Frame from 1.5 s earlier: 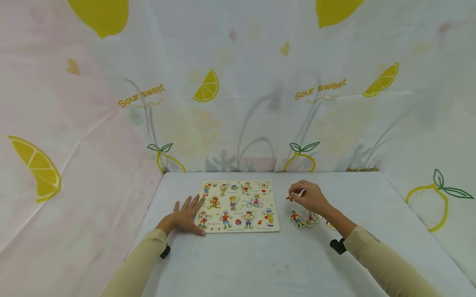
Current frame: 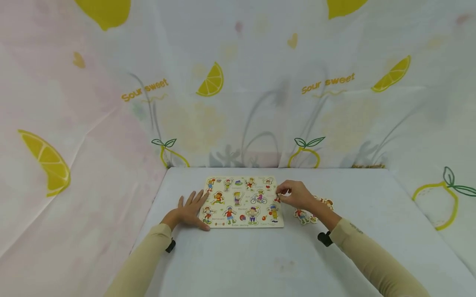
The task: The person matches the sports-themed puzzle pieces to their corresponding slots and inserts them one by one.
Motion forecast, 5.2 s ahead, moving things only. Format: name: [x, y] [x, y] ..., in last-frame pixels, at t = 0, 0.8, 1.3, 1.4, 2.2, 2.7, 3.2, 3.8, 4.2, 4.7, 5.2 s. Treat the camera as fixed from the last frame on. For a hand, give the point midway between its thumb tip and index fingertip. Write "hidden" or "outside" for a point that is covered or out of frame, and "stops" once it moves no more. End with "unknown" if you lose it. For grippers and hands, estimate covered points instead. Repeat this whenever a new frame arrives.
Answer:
small puzzle piece of a child playing ball: [279, 198] [283, 197] [279, 200] [279, 199] [275, 197] [262, 196] [230, 186] [208, 187] stops
right hand: [274, 196] [279, 195] [275, 198] [275, 198] [272, 198] [259, 194] [226, 186] [207, 186] [205, 186] [201, 182] [199, 178]

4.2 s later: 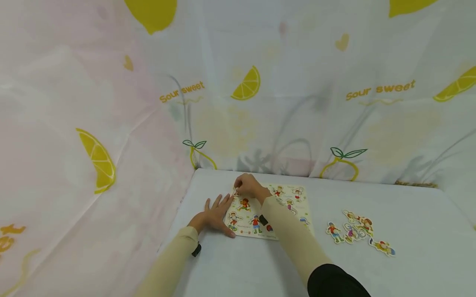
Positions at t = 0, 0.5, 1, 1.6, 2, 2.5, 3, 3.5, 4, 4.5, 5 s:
right hand: [232, 190] [229, 186] [228, 183] [248, 200] unknown

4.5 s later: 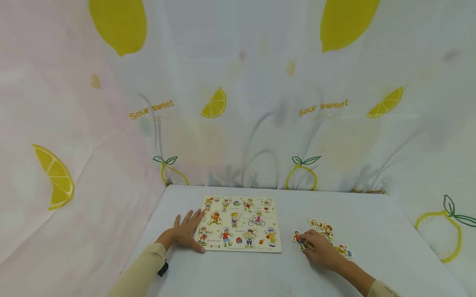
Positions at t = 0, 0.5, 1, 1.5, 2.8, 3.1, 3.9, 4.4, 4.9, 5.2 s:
puzzle piece of a skater in red shirt and blue pants: [300, 239] [299, 238] [297, 234] [292, 220] [279, 221] [269, 220] [246, 224] [228, 233] [226, 235] [225, 235]
right hand: [296, 243] [296, 241] [292, 234] [287, 221] [274, 222] [265, 222] [241, 227] [226, 235] [221, 236] [220, 236]

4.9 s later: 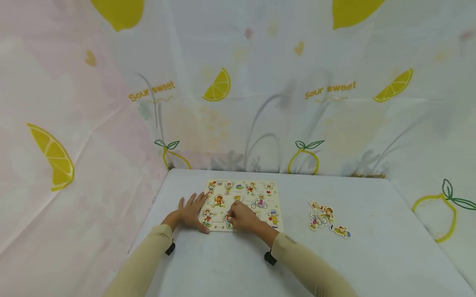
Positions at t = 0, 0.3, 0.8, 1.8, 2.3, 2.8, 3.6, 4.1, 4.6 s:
right hand: [225, 220] [225, 220] [225, 223] [221, 221] [233, 224] [253, 215] [281, 209] [302, 201] [315, 203]

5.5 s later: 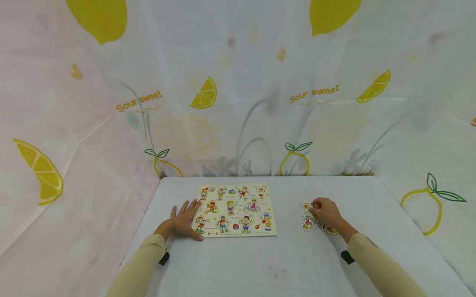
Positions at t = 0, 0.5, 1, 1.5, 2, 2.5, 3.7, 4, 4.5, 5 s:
puzzle piece of a child in red shorts: [309, 206] [304, 199] [292, 196] [286, 194] [277, 197] [269, 197] [269, 194] [268, 199] [268, 199] [261, 191]
right hand: [307, 209] [301, 200] [290, 197] [284, 198] [275, 200] [267, 201] [265, 197] [264, 202] [264, 203] [257, 196]

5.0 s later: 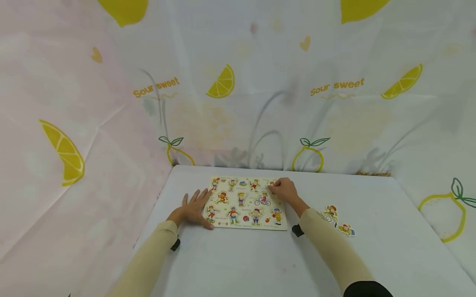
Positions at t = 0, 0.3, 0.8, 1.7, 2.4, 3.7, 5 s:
right hand: [268, 190] [269, 190] [267, 189] [265, 176] [268, 192] [301, 212] [313, 217]

